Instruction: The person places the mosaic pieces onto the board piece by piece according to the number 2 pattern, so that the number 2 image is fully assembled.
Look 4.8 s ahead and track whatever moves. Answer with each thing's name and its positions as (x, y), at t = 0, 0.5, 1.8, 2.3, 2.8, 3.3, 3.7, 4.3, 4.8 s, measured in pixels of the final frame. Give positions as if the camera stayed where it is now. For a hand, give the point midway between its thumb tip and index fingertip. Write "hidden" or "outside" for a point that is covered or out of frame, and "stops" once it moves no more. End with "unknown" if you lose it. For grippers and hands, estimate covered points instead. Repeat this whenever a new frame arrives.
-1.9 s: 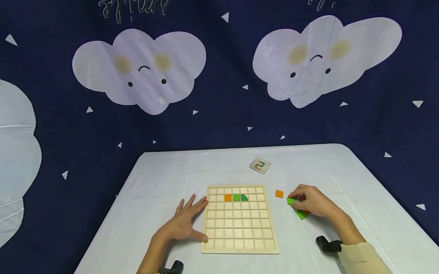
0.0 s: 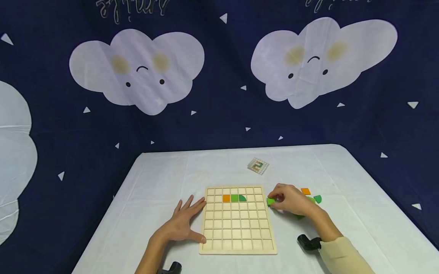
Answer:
light green square tile: (271, 202) (264, 201) (245, 204) stops
right hand: (269, 203) (262, 202) (244, 206) (243, 207) (249, 203) (264, 199) (278, 196) (299, 195) (314, 197)

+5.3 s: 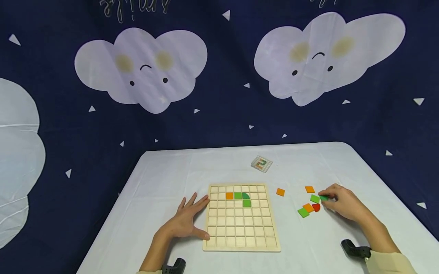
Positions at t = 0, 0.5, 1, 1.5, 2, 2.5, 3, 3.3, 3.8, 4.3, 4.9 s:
dark green quarter-circle tile: (324, 198) (325, 199) (317, 199) (309, 199) (304, 199) (294, 207) (293, 205) (294, 207) (292, 208) (288, 205) (276, 203)
right hand: (322, 199) (323, 200) (315, 200) (307, 201) (301, 200) (293, 200) (291, 206) (292, 210) (290, 210) (285, 208) (274, 206)

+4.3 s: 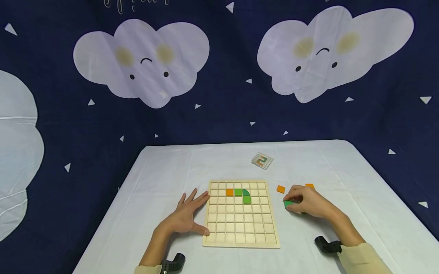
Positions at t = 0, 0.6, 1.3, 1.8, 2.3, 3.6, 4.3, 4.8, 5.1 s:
dark green quarter-circle tile: (288, 203) (277, 201) (266, 202) (258, 203) (251, 206) (247, 208) stops
right hand: (285, 206) (274, 203) (263, 204) (256, 206) (249, 209) (247, 208) (264, 203) (279, 203) (287, 202)

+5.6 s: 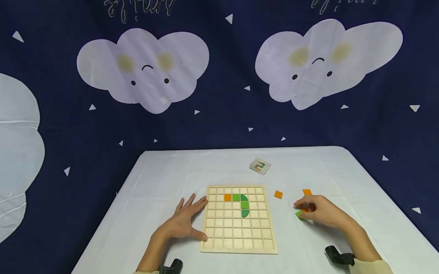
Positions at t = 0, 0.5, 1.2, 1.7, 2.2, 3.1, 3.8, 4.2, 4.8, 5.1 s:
light green square tile: (300, 214) (300, 215) (297, 211) (291, 211) (280, 210) (266, 209) (253, 208) (245, 206) (237, 213) (237, 213)
right hand: (297, 211) (302, 214) (298, 212) (291, 212) (280, 210) (265, 211) (253, 209) (245, 208) (237, 215) (236, 216)

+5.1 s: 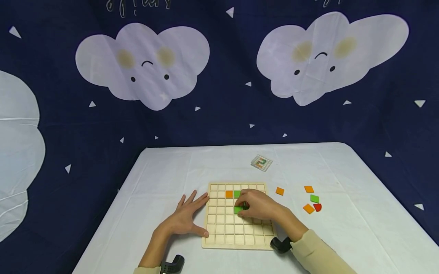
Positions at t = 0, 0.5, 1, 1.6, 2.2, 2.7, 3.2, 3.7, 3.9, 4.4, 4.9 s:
right hand: (237, 213) (237, 211) (246, 207) (261, 204) (276, 199) (289, 197) (301, 198) (312, 202) (315, 203) (317, 208) (317, 208)

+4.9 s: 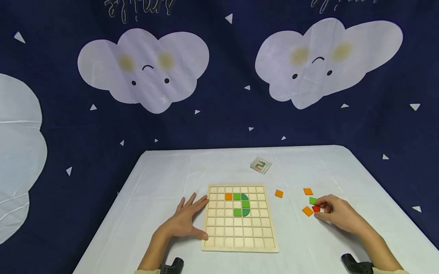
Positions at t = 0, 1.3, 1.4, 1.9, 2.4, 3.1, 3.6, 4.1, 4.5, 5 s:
red quarter-circle tile: (316, 209) (318, 210) (318, 210) (318, 211) (315, 210) (305, 208) (299, 208) (291, 208) (283, 208) (273, 207)
right hand: (315, 209) (316, 211) (316, 211) (316, 211) (312, 210) (303, 209) (298, 208) (290, 210) (282, 211) (271, 210)

